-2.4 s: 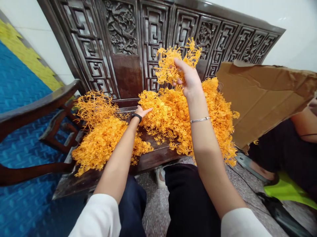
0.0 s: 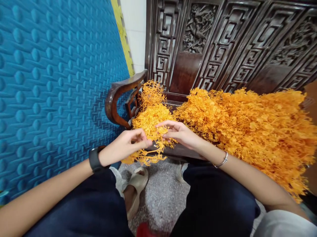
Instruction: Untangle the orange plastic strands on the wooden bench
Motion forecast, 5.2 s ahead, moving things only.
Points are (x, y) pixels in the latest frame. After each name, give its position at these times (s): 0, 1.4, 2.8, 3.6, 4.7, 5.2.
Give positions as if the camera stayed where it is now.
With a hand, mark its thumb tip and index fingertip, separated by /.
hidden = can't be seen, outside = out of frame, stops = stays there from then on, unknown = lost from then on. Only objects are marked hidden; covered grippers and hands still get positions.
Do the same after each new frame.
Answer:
orange plastic sprig bunch: (148, 146) (146, 147) (145, 145) (140, 142) (138, 142) (139, 146)
left hand: (151, 138)/(145, 145) (156, 140)/(153, 142) (152, 125)/(155, 127) (157, 134)/(145, 131) (151, 126)/(147, 130) (150, 122)/(145, 130)
right hand: (163, 137)/(156, 127) (152, 136)/(151, 129) (161, 108)/(163, 106) (150, 129)/(154, 126) (149, 128)/(151, 124) (151, 116)/(154, 117)

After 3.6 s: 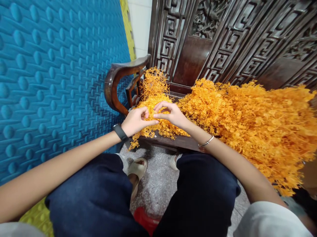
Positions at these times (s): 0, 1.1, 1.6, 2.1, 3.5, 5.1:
orange plastic sprig bunch: (141, 130) (139, 130) (140, 134) (136, 138) (138, 132) (144, 133)
left hand: (159, 122)/(147, 119) (153, 115)/(149, 119) (153, 109)/(147, 118) (150, 112)/(145, 121) (153, 117)/(147, 116) (150, 107)/(148, 112)
right hand: (152, 116)/(157, 114) (151, 116)/(154, 112) (154, 104)/(157, 106) (162, 97)/(166, 98) (149, 110)/(154, 110) (159, 92)/(159, 92)

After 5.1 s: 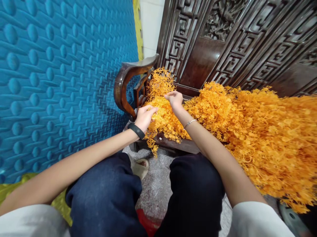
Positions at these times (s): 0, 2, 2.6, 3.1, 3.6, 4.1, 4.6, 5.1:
left hand: (159, 109)/(157, 114) (156, 109)/(156, 112) (149, 110)/(146, 112) (155, 121)/(152, 122) (154, 119)/(153, 122) (151, 122)/(151, 124) (149, 116)/(149, 119) (152, 109)/(152, 113)
right hand: (167, 93)/(167, 94) (170, 94)/(170, 92) (151, 114)/(154, 112) (152, 115)/(157, 112) (176, 99)/(178, 98) (175, 98)/(177, 98) (152, 125)/(153, 118) (157, 110)/(159, 111)

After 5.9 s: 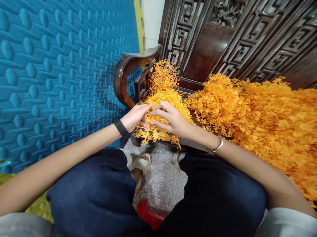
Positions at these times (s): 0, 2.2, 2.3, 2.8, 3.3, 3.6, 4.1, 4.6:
orange plastic sprig bunch: (151, 133) (156, 135) (156, 135) (153, 138) (153, 133) (155, 136) (158, 136) (149, 134)
left hand: (154, 104)/(156, 111) (159, 105)/(157, 112) (159, 108)/(159, 113) (159, 108)/(159, 114) (156, 104)/(155, 108) (156, 102)/(155, 108) (157, 106)/(155, 110) (155, 107)/(153, 111)
right hand: (152, 123)/(148, 118) (185, 82)/(187, 82) (183, 88)/(188, 87) (172, 97)/(174, 96) (157, 114)/(161, 108) (159, 101)/(165, 101) (174, 89)/(179, 90) (172, 103)/(172, 102)

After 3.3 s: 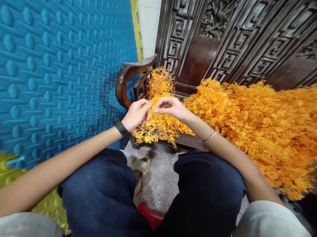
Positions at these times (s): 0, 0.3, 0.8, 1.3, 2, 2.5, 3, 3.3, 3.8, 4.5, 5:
orange plastic sprig bunch: (150, 132) (151, 134) (154, 134) (147, 133) (144, 128) (143, 132) (147, 133) (151, 131) (153, 133) (147, 125) (152, 125)
left hand: (152, 105)/(151, 109) (152, 104)/(151, 109) (153, 108)/(152, 111) (151, 108)/(149, 111) (148, 101)/(147, 106) (161, 119)/(156, 118) (157, 118)/(157, 121) (156, 114)/(157, 116) (157, 116)/(157, 120) (150, 107)/(152, 110) (155, 105)/(157, 104)
right hand: (153, 114)/(156, 109) (154, 103)/(160, 103) (168, 93)/(172, 93) (168, 106)/(168, 105) (157, 108)/(154, 113) (158, 110)/(162, 107) (157, 111)/(159, 110) (159, 107)/(162, 106) (181, 86)/(180, 88) (162, 101)/(162, 98) (149, 118)/(154, 118)

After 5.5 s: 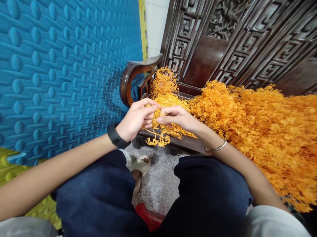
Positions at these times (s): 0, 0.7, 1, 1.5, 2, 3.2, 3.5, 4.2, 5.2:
orange plastic sprig bunch: (158, 130) (161, 133) (145, 120) (141, 131) (139, 130) (144, 132) (150, 140) (148, 143) (132, 136)
left hand: (160, 107)/(157, 108) (160, 109)/(158, 111) (145, 99)/(145, 100) (150, 110)/(148, 113) (147, 109)/(148, 119) (146, 97)/(151, 89) (167, 131)/(169, 104) (165, 120)/(164, 126) (151, 111)/(142, 120)
right hand: (156, 121)/(167, 125) (172, 124)/(182, 127) (184, 113)/(184, 114) (173, 104)/(176, 103) (168, 101)/(169, 100) (160, 115)/(155, 112) (161, 123)/(152, 110) (164, 118)/(158, 110) (177, 96)/(183, 90)

